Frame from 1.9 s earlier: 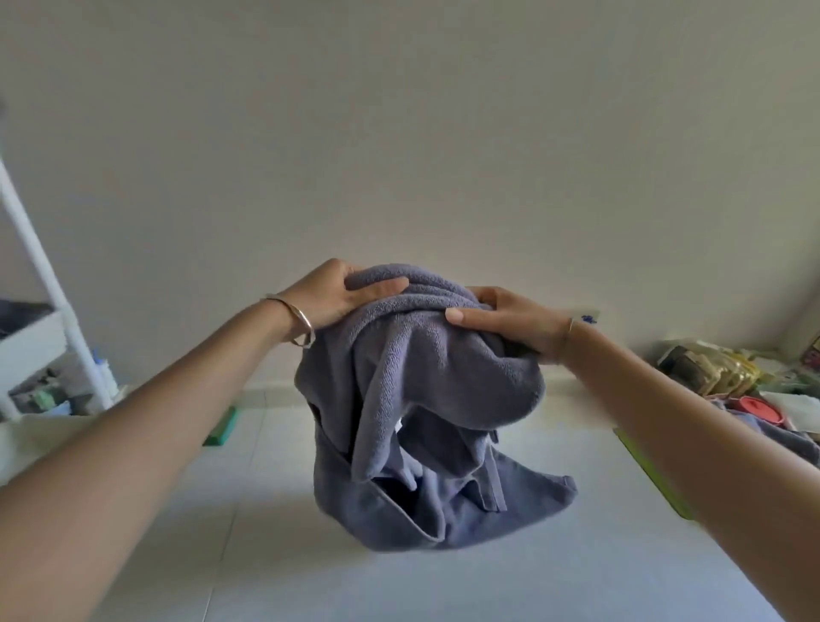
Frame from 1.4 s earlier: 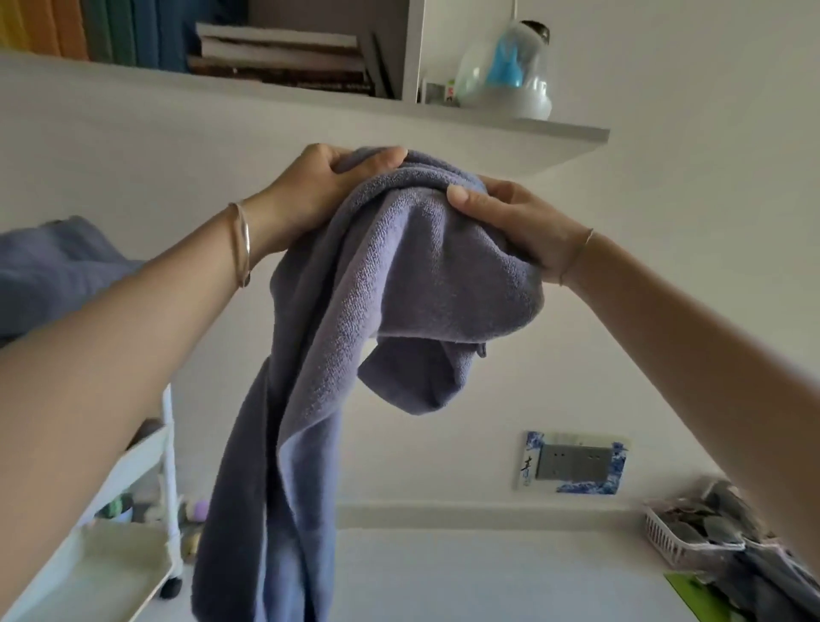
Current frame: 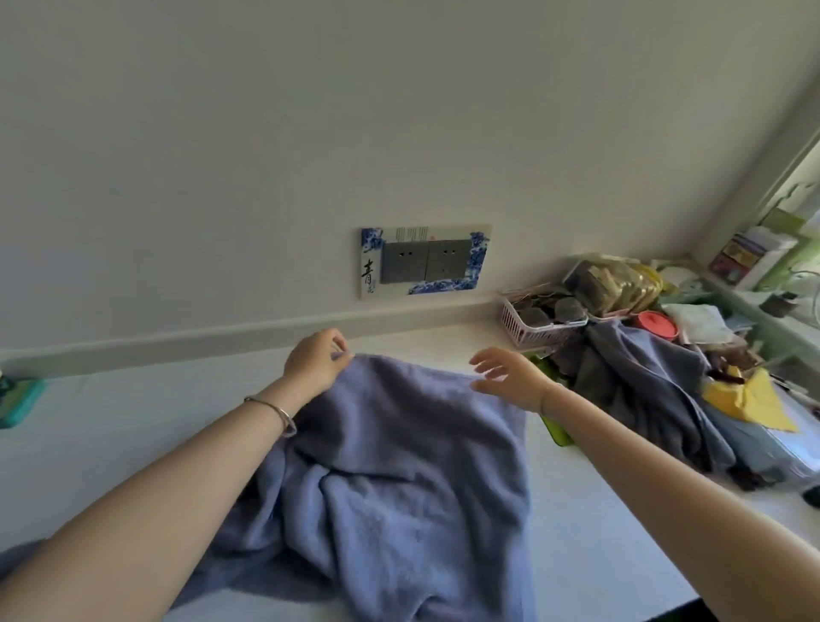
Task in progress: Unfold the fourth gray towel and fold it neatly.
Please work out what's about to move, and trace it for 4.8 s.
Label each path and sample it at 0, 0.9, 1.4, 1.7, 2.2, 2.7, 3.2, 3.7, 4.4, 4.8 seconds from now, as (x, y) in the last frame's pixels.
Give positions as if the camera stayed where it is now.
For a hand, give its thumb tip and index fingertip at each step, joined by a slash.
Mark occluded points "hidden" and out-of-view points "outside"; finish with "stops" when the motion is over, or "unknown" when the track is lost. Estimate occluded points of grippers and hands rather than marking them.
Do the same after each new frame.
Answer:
gray towel: (365, 500) (343, 469) (353, 468) (362, 465) (361, 483) (316, 502) (249, 536) (215, 538) (269, 490) (229, 506)
left hand: (352, 355)/(345, 353) (452, 426)/(439, 403) (466, 444)/(436, 405) (472, 447)/(446, 405) (483, 484)/(467, 440) (280, 467)/(258, 456) (134, 548)/(107, 542) (32, 591)/(60, 580) (42, 515)/(18, 498) outside
right hand: (474, 392)/(474, 370) (539, 373)/(542, 376) (539, 445)/(555, 456) (560, 441)/(560, 439) (520, 450)/(522, 436) (335, 446)/(339, 424) (159, 544)/(170, 500) (143, 502)/(172, 500) (88, 520)/(105, 516) (15, 577)/(69, 551)

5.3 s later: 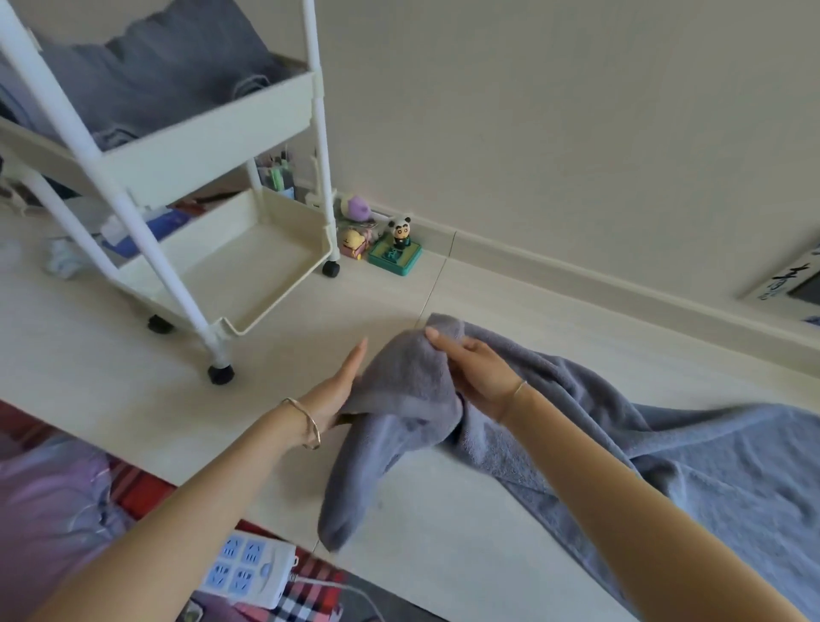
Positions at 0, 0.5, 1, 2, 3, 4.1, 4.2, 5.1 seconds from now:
gray towel: (602, 436) (501, 446) (565, 478) (609, 471) (744, 513) (676, 519) (663, 512) (649, 512)
left hand: (375, 334)/(403, 385) (354, 230)/(361, 250) (445, 362)/(424, 331) (733, 426)/(706, 395) (761, 395)/(749, 405) (773, 502)/(713, 441) (690, 466)/(650, 415) (500, 440)/(480, 391)
right hand: (422, 337)/(412, 356) (399, 239)/(382, 253) (487, 365)/(488, 352) outside outside outside (805, 517)/(781, 474) (547, 454)/(539, 408)

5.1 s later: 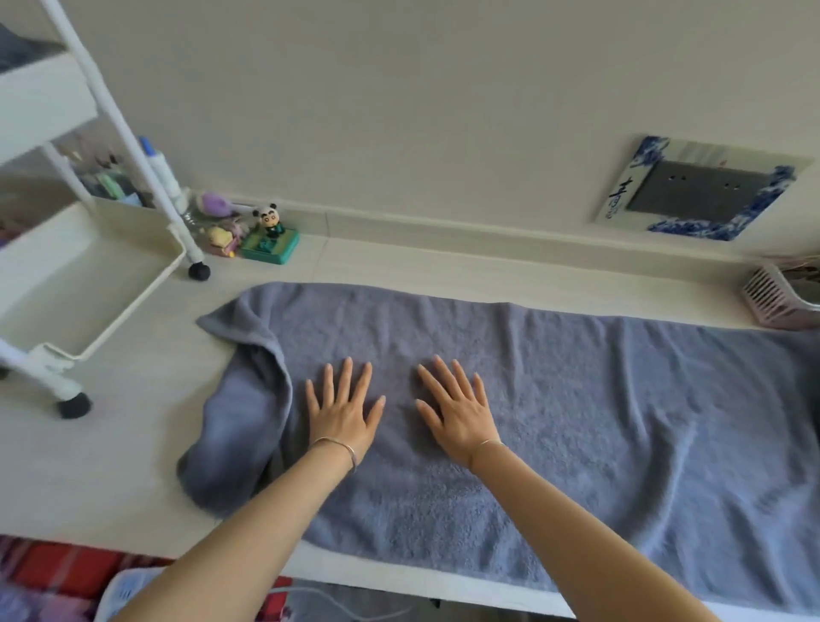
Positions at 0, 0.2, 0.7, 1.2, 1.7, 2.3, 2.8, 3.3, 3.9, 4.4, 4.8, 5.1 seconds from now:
gray towel: (525, 430) (505, 423) (409, 392) (373, 384) (380, 397) (362, 395) (354, 399) (429, 403) (495, 410) (536, 422) (579, 422) (628, 434)
left hand: (382, 400)/(367, 360) (338, 385)/(325, 369) (156, 350)/(198, 380) (179, 391)/(180, 415) (100, 437)/(102, 442) (239, 371)/(220, 338) (246, 372)/(224, 341) (302, 353)/(277, 328) (689, 425)/(628, 373) (752, 477)/(726, 431) (780, 476)/(737, 437) (777, 437)/(743, 424)
right hand: (421, 401)/(422, 361) (385, 385)/(389, 359) (238, 318)/(206, 348) (217, 371)/(224, 412) (194, 445)/(187, 450) (246, 285)/(264, 272) (249, 256)/(264, 245) (385, 328)/(388, 303) (759, 447)/(809, 421) outside outside outside

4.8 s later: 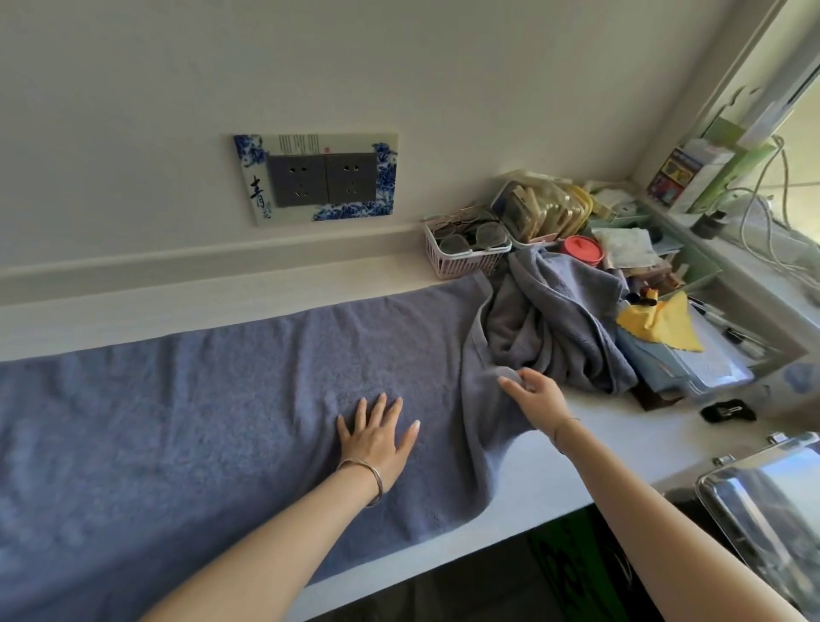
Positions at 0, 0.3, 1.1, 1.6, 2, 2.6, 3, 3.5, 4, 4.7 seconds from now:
gray towel: (224, 442) (229, 447) (79, 508) (184, 479) (188, 477) (194, 475) (200, 476) (201, 468) (204, 460) outside
left hand: (414, 420)/(398, 394) (396, 389)/(393, 382) (206, 452)/(189, 421) (301, 428)/(292, 428) (288, 431)/(281, 439) (282, 429)/(263, 455) (295, 434)/(271, 456) (297, 441)/(270, 462) (316, 412)/(324, 417) outside
right hand: (499, 380)/(513, 394) (495, 322)/(510, 335) (295, 409)/(300, 374) (394, 370)/(397, 362) (367, 313)/(346, 299) (348, 341)/(339, 338) (364, 334)/(360, 321) (380, 325)/(366, 319) (335, 252)/(349, 268) outside

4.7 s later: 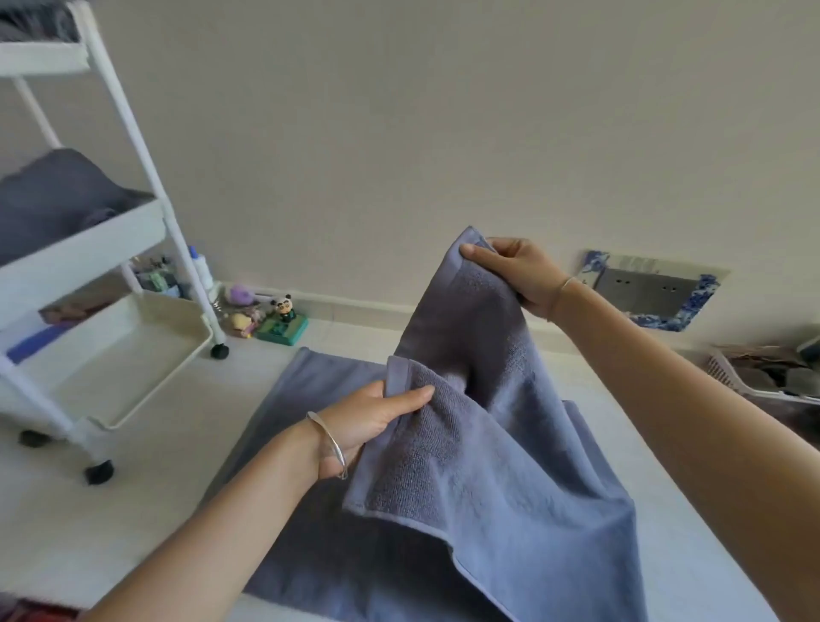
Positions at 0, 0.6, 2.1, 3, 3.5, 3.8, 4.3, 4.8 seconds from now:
gray towel: (455, 475) (319, 452) (351, 468) (406, 460) (391, 451) (389, 458) (412, 451) (411, 455)
left hand: (432, 390)/(444, 397) (255, 426)/(258, 434) (305, 445)/(303, 422) (396, 384)/(386, 385) (436, 427)/(426, 411) (450, 455)/(443, 421) (402, 550)/(418, 507) (372, 539)/(387, 524)
right hand: (459, 253)/(464, 267) (303, 307)/(319, 319) (359, 408)/(365, 389) (496, 383)/(503, 388) (484, 406)/(487, 396) (478, 442)/(478, 414) (430, 539)/(433, 531) (424, 555)/(424, 550)

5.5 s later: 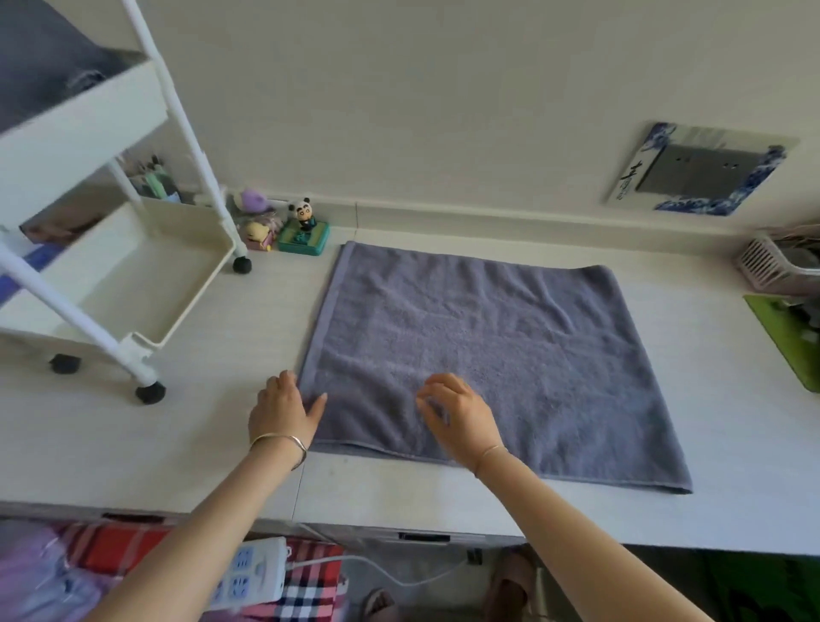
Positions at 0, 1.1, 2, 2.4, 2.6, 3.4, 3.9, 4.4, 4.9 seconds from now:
gray towel: (480, 359) (471, 361) (447, 359) (446, 360) (446, 358) (450, 350) (449, 357) (435, 350) (386, 353)
left hand: (321, 398)/(295, 388) (321, 349)/(308, 360) (389, 338)/(372, 314) (500, 349)/(490, 332) (507, 346)/(498, 317) (514, 346)/(500, 312) (521, 377)/(504, 348) (457, 357)/(439, 337) (333, 342)/(327, 335)
right hand: (420, 398)/(420, 400) (381, 399)/(372, 384) (480, 346)/(485, 319) (547, 332)/(545, 311) (581, 322)/(590, 302) (575, 355)/(575, 330) (630, 403)/(642, 385) (571, 330)/(562, 335) (411, 323)/(412, 319)

